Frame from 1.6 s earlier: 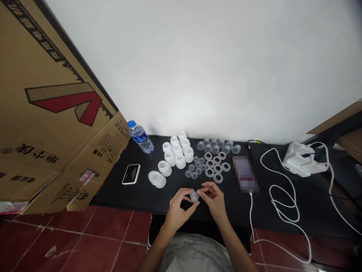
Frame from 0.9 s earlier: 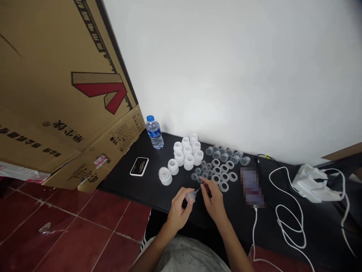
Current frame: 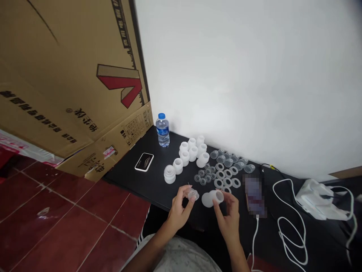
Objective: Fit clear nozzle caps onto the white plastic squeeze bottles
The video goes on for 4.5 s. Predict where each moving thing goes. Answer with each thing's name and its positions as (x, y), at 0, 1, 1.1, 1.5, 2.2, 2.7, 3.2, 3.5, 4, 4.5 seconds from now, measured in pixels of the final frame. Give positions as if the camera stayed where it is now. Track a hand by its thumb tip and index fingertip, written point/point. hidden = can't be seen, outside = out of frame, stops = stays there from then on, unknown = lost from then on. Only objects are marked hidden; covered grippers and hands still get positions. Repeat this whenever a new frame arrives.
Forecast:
white plastic squeeze bottle: (212, 198) (206, 200) (206, 202) (209, 200) (209, 202) (211, 200) stops
left hand: (192, 197)/(190, 188) (196, 196)/(191, 191) (196, 197)/(191, 192) (199, 202)/(196, 191) (199, 206)/(196, 193) (200, 207)/(197, 194) (199, 203)/(197, 188) (199, 200)/(198, 190) (194, 188)/(191, 202) (194, 192)/(190, 204)
right hand: (214, 200)/(221, 193) (207, 204)/(208, 197) (205, 205)/(208, 195) (218, 201)/(212, 192) (212, 202)/(209, 194) (220, 198)/(217, 197) (219, 197)/(217, 193) (219, 197)/(218, 191) stops

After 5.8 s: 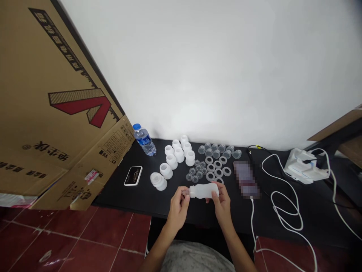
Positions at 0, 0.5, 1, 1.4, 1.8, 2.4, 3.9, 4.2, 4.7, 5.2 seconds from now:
clear nozzle cap with collar: (191, 192) (191, 193) (189, 194) (191, 198) (190, 196) (179, 184) (178, 176) stops
white plastic squeeze bottle: (206, 191) (206, 191) (204, 193) (205, 194) (204, 193) (180, 187) (179, 179) stops
clear nozzle tip: (195, 179) (195, 179) (195, 179) (195, 179) (195, 179) (195, 179) (196, 195) stops
translucent collar ring: (210, 177) (210, 177) (210, 177) (210, 177) (210, 177) (210, 177) (206, 188) (205, 188) (204, 191) (198, 197)
left hand: (188, 194)/(189, 194) (186, 194)/(188, 195) (191, 196)/(190, 189) (195, 204)/(193, 195) (195, 203)/(190, 190) (181, 189)/(176, 179) (198, 196)/(199, 192) (196, 196)/(197, 192) (199, 199)/(198, 197) (201, 202)/(198, 190)
right hand: (212, 189)/(211, 184) (212, 189)/(210, 183) (209, 192)/(209, 184) (211, 189)/(209, 187) (212, 189)/(209, 184) (203, 192)/(198, 194) (208, 190)/(208, 190) (207, 191)/(207, 191) (207, 191)/(207, 191) (201, 196)/(201, 198)

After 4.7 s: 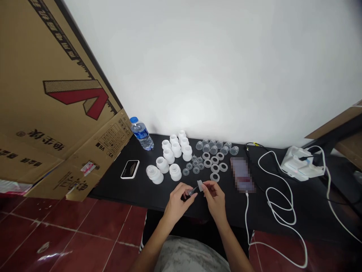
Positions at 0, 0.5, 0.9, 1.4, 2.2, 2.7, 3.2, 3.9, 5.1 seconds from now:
white plastic squeeze bottle: (187, 153) (187, 153) (187, 153) (187, 153) (187, 153) (187, 153) (187, 153) (187, 153) (199, 160)
translucent collar ring: (200, 185) (194, 191) (192, 191) (193, 192) (193, 193) (194, 193) (194, 193) (194, 194) (190, 187)
left hand: (194, 193)/(194, 191) (196, 196)/(194, 184) (194, 195)/(194, 184) (193, 195)/(193, 186) (196, 196)/(194, 187) (195, 197)/(194, 188) (196, 197)/(194, 189) (195, 198)/(195, 185) (190, 191)/(189, 183)
right hand: (203, 185)/(203, 185) (197, 190)/(197, 192) (199, 187)/(197, 185) (199, 187)/(198, 190) (202, 186)/(201, 190) (202, 185)/(201, 190) (198, 187)/(198, 192) (200, 187)/(199, 193) (197, 163)/(206, 155)

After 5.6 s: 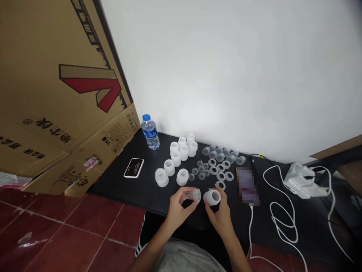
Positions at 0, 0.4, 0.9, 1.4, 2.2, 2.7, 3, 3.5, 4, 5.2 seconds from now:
clear nozzle cap with collar: (183, 175) (183, 175) (183, 175) (183, 175) (183, 175) (183, 175) (183, 175) (183, 175) (183, 175) (173, 177)
white plastic squeeze bottle: (182, 178) (182, 178) (182, 178) (182, 178) (182, 178) (182, 178) (182, 178) (182, 178) (182, 178) (172, 180)
white plastic squeeze bottle: (212, 198) (210, 202) (212, 204) (214, 201) (214, 201) (214, 201) (215, 202) (214, 204) (212, 219) (186, 184)
clear nozzle tip: (191, 196) (192, 191) (197, 195) (198, 195) (198, 196) (199, 196) (199, 200) (198, 202) (201, 205) (187, 180)
translucent collar ring: (196, 195) (197, 192) (201, 197) (202, 196) (202, 197) (203, 197) (203, 200) (203, 203) (204, 210) (187, 182)
left hand: (197, 200)/(193, 192) (193, 195)/(193, 187) (197, 197)/(197, 192) (198, 201)/(197, 193) (198, 200)/(196, 193) (198, 202)/(197, 195) (198, 203)/(197, 190) (199, 205)/(198, 199) (190, 198)/(187, 189) (175, 182)/(171, 168)
right hand: (207, 200)/(215, 188) (208, 206)/(209, 193) (209, 207)/(211, 197) (215, 205)/(215, 194) (223, 196)/(214, 195) (218, 198)/(215, 201) (219, 197)/(215, 200) (220, 199)/(215, 202) (214, 232)/(210, 216) (182, 190)/(184, 183)

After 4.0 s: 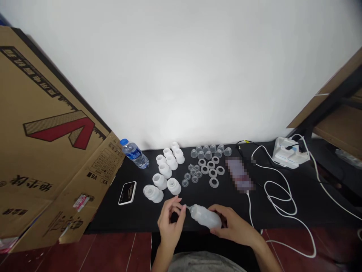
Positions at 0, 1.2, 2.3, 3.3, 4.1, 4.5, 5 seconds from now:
clear nozzle cap with collar: (172, 184) (163, 189) (159, 189) (159, 189) (161, 188) (164, 193) (181, 204)
white plastic squeeze bottle: (174, 187) (164, 191) (161, 192) (161, 192) (163, 191) (165, 196) (174, 216)
white plastic squeeze bottle: (207, 218) (178, 192) stops
clear nozzle tip: (189, 208) (175, 187) stops
translucent collar ring: (194, 211) (176, 189) stops
clear dome cover cap: (201, 155) (201, 155) (201, 155) (201, 155) (201, 154) (198, 171) (184, 198)
left hand: (182, 204)/(177, 196) (165, 194)/(158, 181) (197, 218)/(200, 223) (147, 201)/(133, 195) (162, 197)/(154, 182) (166, 198)/(162, 190) (178, 214)/(166, 195)
right hand: (213, 230)/(207, 215) (178, 198)/(178, 191) (219, 178)/(219, 176) (210, 180)/(211, 173) (201, 154)/(201, 151) (199, 172)/(200, 164) (186, 203)/(183, 193)

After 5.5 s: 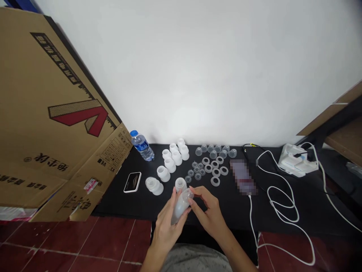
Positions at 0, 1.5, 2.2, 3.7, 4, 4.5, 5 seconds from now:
clear nozzle cap with collar: (187, 196) (167, 182) (168, 182) (165, 183) (165, 183) (161, 181) (160, 183)
white plastic squeeze bottle: (181, 206) (168, 186) (169, 186) (167, 188) (167, 187) stops
clear nozzle tip: (180, 182) (180, 182) (178, 185) (179, 181) (177, 180) (174, 178) (172, 177)
translucent collar ring: (180, 184) (180, 184) (178, 186) (179, 183) (178, 182) (174, 179) (173, 178)
clear dome cover cap: (188, 195) (166, 180) (167, 180) (164, 182) (164, 182) (160, 180) (159, 182)
clear dome cover cap: (199, 152) (178, 180) (179, 184) (179, 181) (177, 180) (174, 178) (172, 177)
left hand: (183, 208)/(174, 190) (170, 188)/(163, 177) (170, 188)/(163, 177) (167, 190)/(161, 180) (167, 189)/(160, 179) (163, 192)/(156, 182) (186, 212)/(189, 208)
right hand: (190, 200)/(187, 193) (179, 185)/(174, 175) (178, 193)/(177, 177) (176, 187)/(177, 179) (173, 186)/(176, 179) (171, 185)/(174, 174) (191, 191)/(191, 179)

